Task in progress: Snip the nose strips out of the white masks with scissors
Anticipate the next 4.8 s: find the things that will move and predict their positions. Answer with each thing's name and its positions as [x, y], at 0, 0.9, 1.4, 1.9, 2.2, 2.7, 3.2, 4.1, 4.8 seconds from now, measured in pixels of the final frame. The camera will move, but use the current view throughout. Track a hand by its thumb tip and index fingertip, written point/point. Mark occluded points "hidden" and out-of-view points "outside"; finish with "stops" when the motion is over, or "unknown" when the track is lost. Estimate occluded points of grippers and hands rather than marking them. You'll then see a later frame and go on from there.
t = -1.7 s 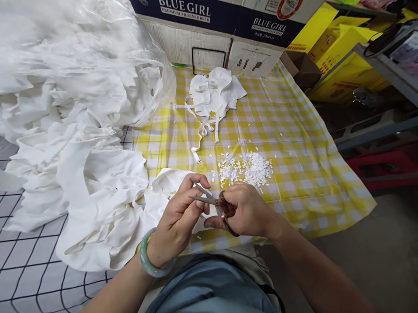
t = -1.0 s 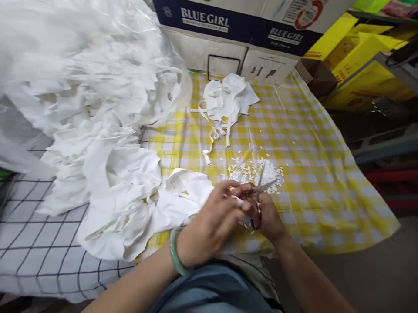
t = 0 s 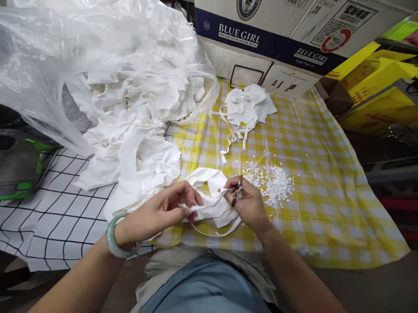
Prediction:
metal scissors with copper handles: [238, 188] [234, 195] [225, 207] [227, 208] [228, 207] [264, 204] [212, 196] [239, 175] [202, 201]
white fabric mask with straps: [209, 198] [208, 208] [203, 199] [198, 195] [192, 193] [192, 197] [200, 199] [239, 93] [239, 93]
left hand: [199, 204]/[198, 204] [206, 185]/[214, 200] [210, 198]/[220, 209] [213, 199]/[222, 212] [216, 198]/[226, 211] [247, 197]/[249, 211] [201, 191]/[206, 191] [228, 178]/[227, 163] [157, 220]/[147, 237]
right hand: [223, 192]/[225, 189] [210, 208]/[216, 199] [212, 226]/[237, 221] [213, 227]/[239, 222] [217, 223]/[242, 223] [252, 209]/[266, 223] [212, 197]/[216, 196] [225, 181]/[232, 177] [204, 208]/[201, 205]

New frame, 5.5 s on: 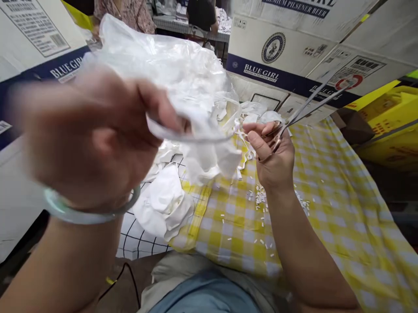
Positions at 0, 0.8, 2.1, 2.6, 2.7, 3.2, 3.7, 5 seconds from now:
metal scissors with copper handles: [283, 128] [241, 168] [258, 225] [257, 224] [258, 224] [285, 229] [259, 198] [236, 179]
white fabric mask with straps: [209, 152] [206, 176] [219, 183] [219, 184] [219, 183] [228, 188] [222, 194] [222, 190]
left hand: [165, 106]/[177, 130] [208, 198]/[212, 210] [248, 210]/[255, 219] [250, 212]/[255, 222] [252, 211]/[256, 222] [277, 212]/[276, 226] [220, 170]/[225, 168] [222, 205]/[230, 211]
right hand: [248, 135]/[260, 137] [223, 177]/[234, 171] [247, 236]/[267, 241] [246, 232]/[267, 241] [248, 232]/[267, 242] [271, 231]/[284, 245] [243, 204]/[248, 199] [216, 190]/[225, 185]

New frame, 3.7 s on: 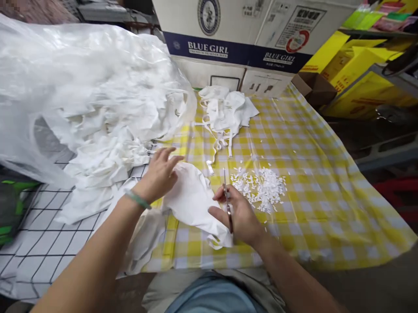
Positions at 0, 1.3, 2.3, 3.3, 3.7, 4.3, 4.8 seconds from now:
metal scissors with copper handles: [227, 195] [191, 185] [200, 222] [233, 221] [255, 212] [246, 61] [153, 211]
white fabric mask with straps: [193, 198] [196, 193] [201, 201] [194, 203] [208, 216] [220, 94] [227, 106]
white fabric mask with straps: [142, 239] [142, 239] [142, 239] [142, 239] [142, 239] [142, 239] [116, 233]
left hand: [181, 175]/[187, 170] [165, 230]/[177, 234] [178, 216]/[182, 233] [220, 210]/[226, 224] [211, 208]/[213, 218] [207, 108]/[210, 91] [106, 206]/[112, 201]
right hand: [209, 209]/[217, 199] [168, 205]/[182, 194] [184, 249]/[211, 232] [216, 234]/[242, 238] [232, 234]/[243, 213] [232, 82]/[236, 90] [152, 231]/[157, 217]

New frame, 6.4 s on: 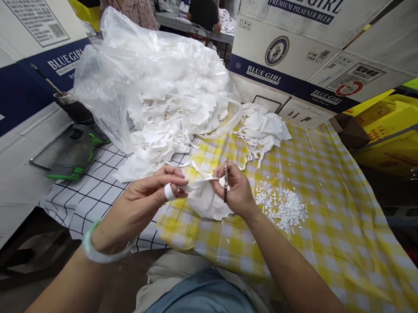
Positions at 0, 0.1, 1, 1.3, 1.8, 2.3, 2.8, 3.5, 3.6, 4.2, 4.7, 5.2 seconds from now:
metal scissors with copper handles: [226, 177] [231, 178] [243, 205] [245, 218] [247, 220] [247, 219] [260, 224] [269, 210] [249, 207] [235, 175] [245, 175] [239, 170]
white fabric mask with straps: [208, 196] [210, 192] [230, 200] [226, 195] [227, 196] [227, 195] [227, 197] [224, 205] [220, 206] [214, 190] [220, 191] [221, 195]
left hand: [180, 190]/[186, 185] [183, 202]/[192, 192] [226, 190]/[232, 201] [237, 202]/[244, 215] [240, 206]/[245, 219] [241, 208]/[249, 219] [258, 211]/[263, 224] [201, 193]/[208, 193] [194, 185]/[200, 183] [203, 194]/[212, 203] [216, 198]/[223, 207] [213, 204]/[215, 216]
right hand: [208, 185]/[217, 179] [217, 179]/[225, 174] [221, 219]/[232, 211] [230, 234]/[250, 228] [232, 234]/[255, 234] [233, 231]/[254, 234] [248, 228]/[266, 241] [249, 212]/[256, 207] [233, 207]/[240, 202] [220, 184]/[224, 178] [226, 186]/[230, 179] [220, 186]/[222, 182]

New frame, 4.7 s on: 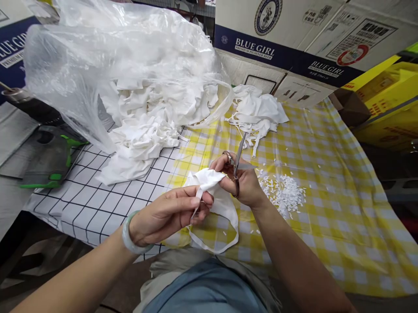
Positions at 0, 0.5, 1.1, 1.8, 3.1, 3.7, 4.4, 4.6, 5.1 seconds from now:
metal scissors with copper handles: [236, 166] [229, 162] [230, 190] [229, 202] [226, 213] [226, 211] [231, 211] [241, 214] [259, 216]
white fabric mask with straps: [208, 187] [209, 192] [211, 208] [209, 204] [207, 214] [198, 207] [191, 199] [192, 201] [195, 202]
left hand: [202, 196]/[212, 204] [198, 203]/[202, 215] [208, 182]/[219, 189] [217, 192]/[225, 201] [211, 196]/[222, 201] [216, 202]/[225, 211] [223, 205]/[232, 212] [236, 205]/[241, 217] [247, 201]/[246, 215]
right hand: [214, 181]/[219, 172] [207, 181]/[211, 176] [213, 203]/[227, 195] [217, 213]/[240, 212] [210, 230]/[230, 221] [213, 222]/[232, 221] [218, 223]/[240, 226] [228, 223]/[251, 232] [244, 222]/[254, 227]

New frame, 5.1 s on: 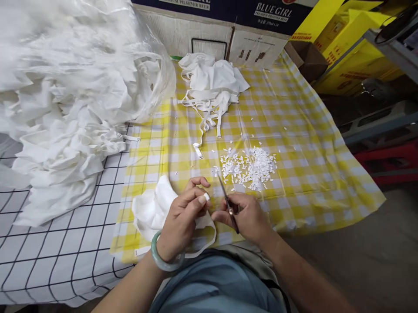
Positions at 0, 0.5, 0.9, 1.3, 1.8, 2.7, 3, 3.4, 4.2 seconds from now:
metal scissors with copper handles: [227, 202] [192, 227] [218, 71] [221, 107] [165, 167] [185, 177] [185, 237] [158, 309] [173, 212]
white fabric mask with straps: [159, 209] [171, 212] [197, 101] [207, 78] stops
white fabric mask with straps: hidden hidden hidden [40, 135] [110, 217] [53, 225] [92, 242] stops
white fabric mask with straps: hidden hidden hidden hidden hidden [64, 92] [98, 120] [102, 149] [113, 187]
left hand: [205, 194]/[208, 209] [141, 217]/[142, 218] [162, 101]/[172, 83] [129, 130]/[127, 116] [144, 242]/[157, 240] [135, 205]/[156, 212] [116, 181]/[119, 184] [122, 187]/[135, 182] [59, 242]/[92, 248]
right hand: [209, 216]/[225, 214] [187, 236]/[184, 213] [177, 84]/[195, 73] [209, 101]/[220, 92] [160, 177]/[164, 168] [155, 197]/[167, 191] [159, 253]/[166, 254] outside [147, 220]/[157, 216]

